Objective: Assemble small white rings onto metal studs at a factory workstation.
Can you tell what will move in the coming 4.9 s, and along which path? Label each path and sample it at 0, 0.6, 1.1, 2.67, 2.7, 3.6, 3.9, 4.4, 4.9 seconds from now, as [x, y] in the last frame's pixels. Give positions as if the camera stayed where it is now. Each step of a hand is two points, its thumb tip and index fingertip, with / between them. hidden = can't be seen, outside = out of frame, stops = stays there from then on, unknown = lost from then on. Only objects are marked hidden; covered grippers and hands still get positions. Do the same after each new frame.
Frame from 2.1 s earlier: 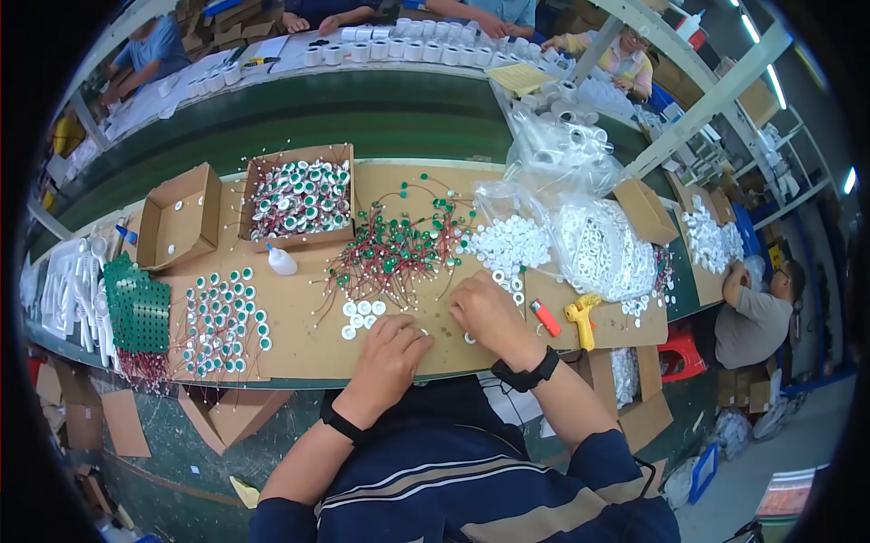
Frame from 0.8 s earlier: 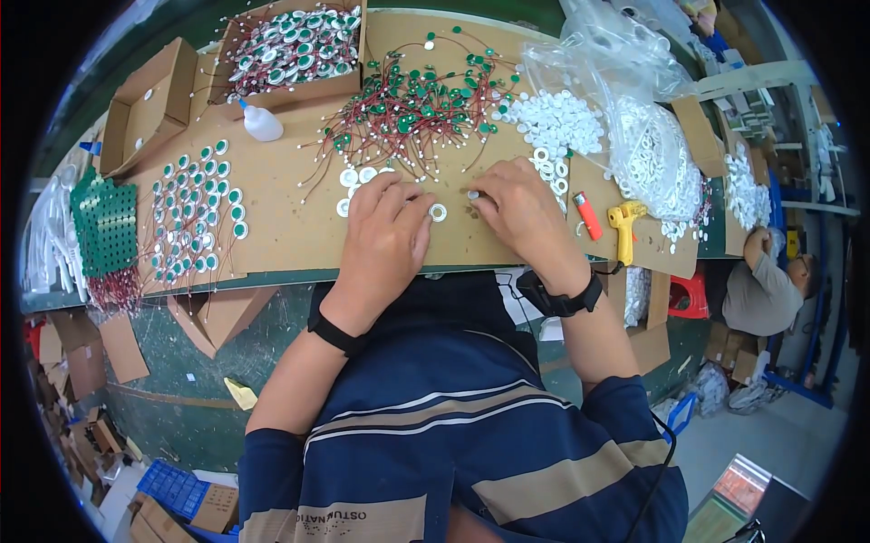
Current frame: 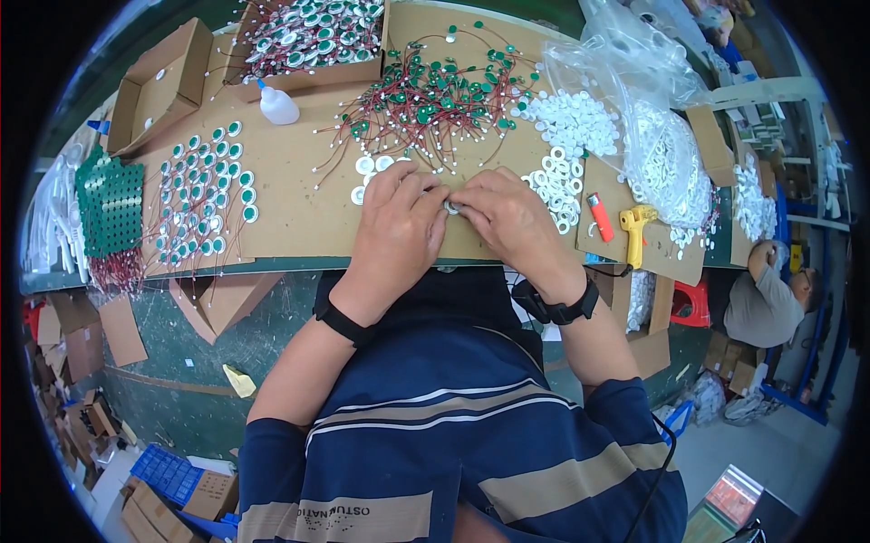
small white disc: hidden hidden hidden hidden hidden hidden hidden [491, 187] [481, 203]
left hand: [438, 213]/[443, 191] [438, 213]/[443, 189] [444, 222]/[453, 202] [484, 235]/[497, 201] [482, 236]/[495, 202] [455, 231]/[459, 197] [450, 231]/[460, 198] [451, 229]/[461, 202] [446, 226]/[457, 205]
right hand: [465, 212]/[455, 197] [464, 214]/[448, 202] [499, 183]/[495, 172] [516, 127]/[510, 114] [516, 128]/[510, 116] [502, 174]/[502, 167] [491, 155]/[487, 146] [489, 195]/[486, 177] [482, 211]/[475, 194]

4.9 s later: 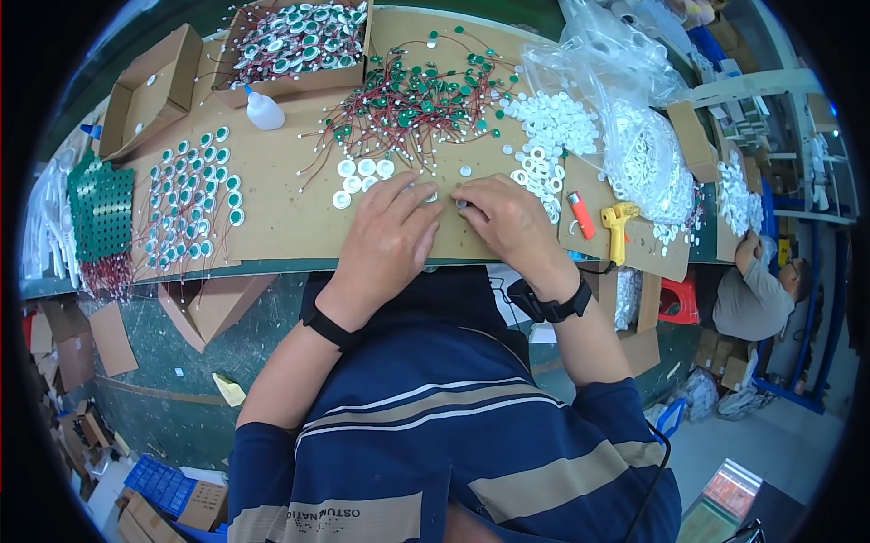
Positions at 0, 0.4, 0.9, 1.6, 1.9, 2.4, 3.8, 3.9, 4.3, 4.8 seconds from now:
small white disc: [462, 204] [461, 203] [438, 194] [427, 200] [428, 203] hidden hidden hidden hidden hidden
small white disc: [465, 171] [465, 171] [465, 171] [465, 171] [465, 171] [465, 171] [465, 171] [464, 172] [467, 176] [453, 201]
left hand: [428, 227]/[438, 206] [410, 210]/[413, 194] [411, 210]/[414, 193] [414, 213]/[415, 197] [416, 210]/[416, 199] [423, 224]/[428, 196] [464, 250]/[480, 222] [453, 243]/[462, 215] [431, 235]/[446, 214] [424, 229]/[436, 210]
right hand: [464, 212]/[456, 195] [466, 211]/[464, 193] [444, 201]/[438, 186] [438, 201]/[427, 191] [435, 203]/[426, 193] [511, 155]/[508, 145] [490, 179]/[485, 166] [474, 179]/[470, 168] [468, 181]/[467, 170] [458, 205]/[454, 193]

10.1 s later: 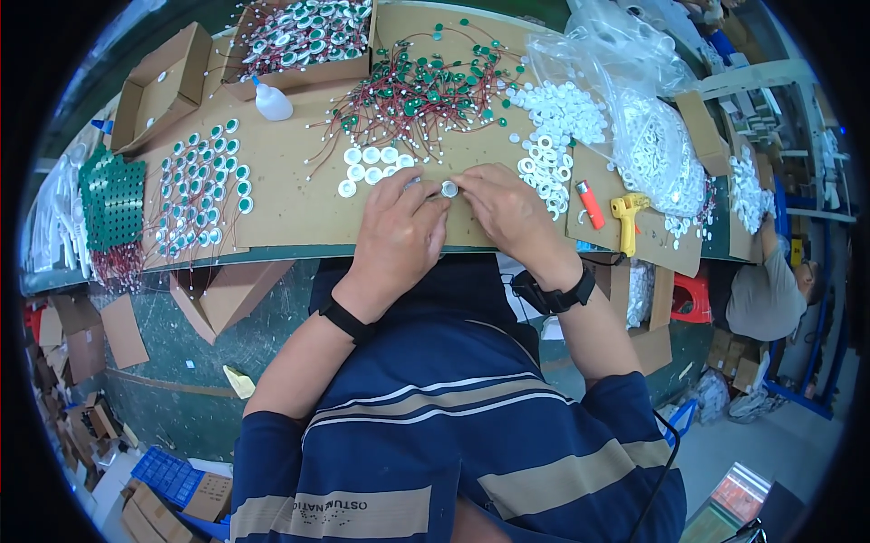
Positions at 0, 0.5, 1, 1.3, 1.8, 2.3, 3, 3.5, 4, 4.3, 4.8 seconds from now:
white plastic ring: [449, 189] [426, 174] hidden hidden hidden hidden hidden hidden hidden hidden hidden
white plastic ring: hidden hidden [469, 214] [463, 209] [458, 207] [456, 206] [458, 208] [457, 209] [450, 199] [431, 185] hidden
small white disc: [514, 137] [514, 137] [514, 137] [514, 137] [513, 140] [465, 204] [456, 207] [456, 208] [451, 198] [433, 184] hidden
white plastic ring: hidden hidden hidden hidden hidden hidden hidden hidden [513, 190] [496, 188] [473, 193]
white plastic ring: hidden hidden hidden hidden hidden hidden hidden hidden hidden [508, 183] [480, 178]
left hand: [438, 219]/[445, 200] [422, 208]/[427, 176] [451, 226]/[462, 196] [455, 221]/[465, 195] [450, 220]/[458, 195] [446, 217]/[462, 177] [443, 213]/[464, 179] [443, 211]/[463, 177] [447, 225]/[457, 203] [435, 217]/[445, 189] [452, 212]/[464, 183]
right hand: [468, 197]/[451, 178] [542, 213]/[540, 200] [479, 230]/[473, 218] [516, 162]/[514, 149] [514, 147]/[511, 134] [470, 213]/[466, 198] [464, 213]/[467, 204] [465, 215]/[462, 203] [522, 197]/[519, 184] [502, 205]/[495, 191] [500, 198]/[491, 183]

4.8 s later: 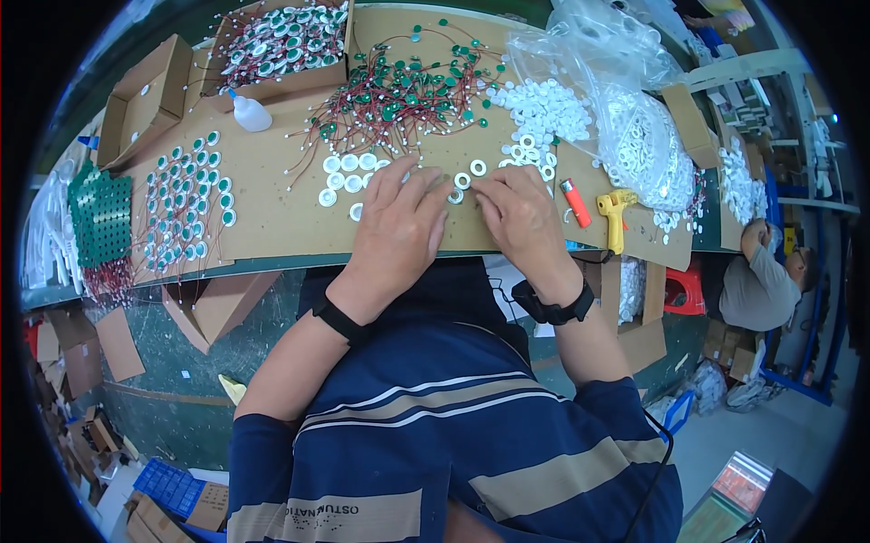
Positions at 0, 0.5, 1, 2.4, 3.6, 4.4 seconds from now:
small white disc: hidden hidden hidden [505, 150] [444, 206] hidden
left hand: [435, 215]/[446, 186] [438, 216]/[450, 194] [435, 214]/[435, 200] [437, 218]/[436, 206] [434, 215]/[444, 183] [444, 227]/[452, 208]
right hand: [483, 199]/[474, 185] [481, 191]/[472, 174] [505, 174]/[499, 161] [512, 153]/[509, 145] [457, 212]/[452, 204] [482, 199]/[474, 180]

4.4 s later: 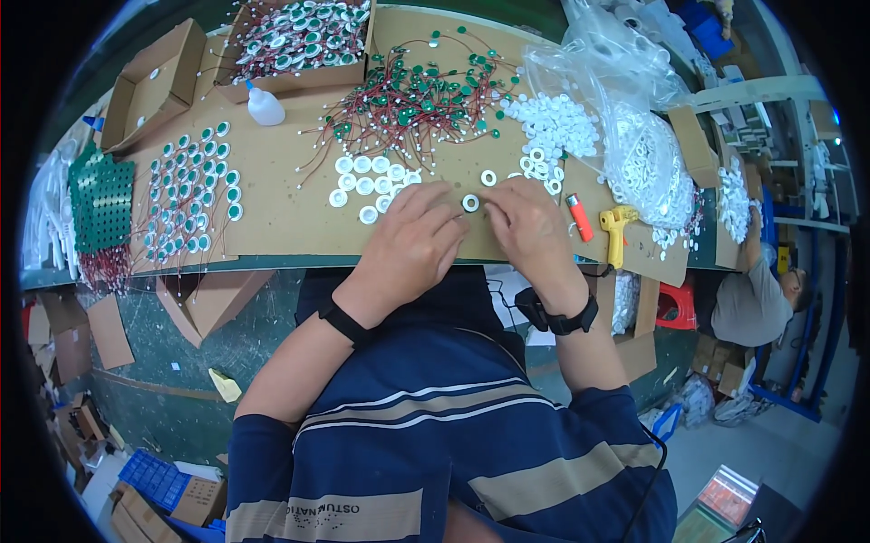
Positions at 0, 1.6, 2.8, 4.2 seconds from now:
white plastic ring: [470, 202] hidden [461, 203] [450, 203]
small white disc: hidden [511, 153] [478, 221] [457, 202]
right hand: [490, 208]/[483, 189] [509, 157]/[512, 148] [481, 230]/[476, 213] [461, 208]/[457, 195]

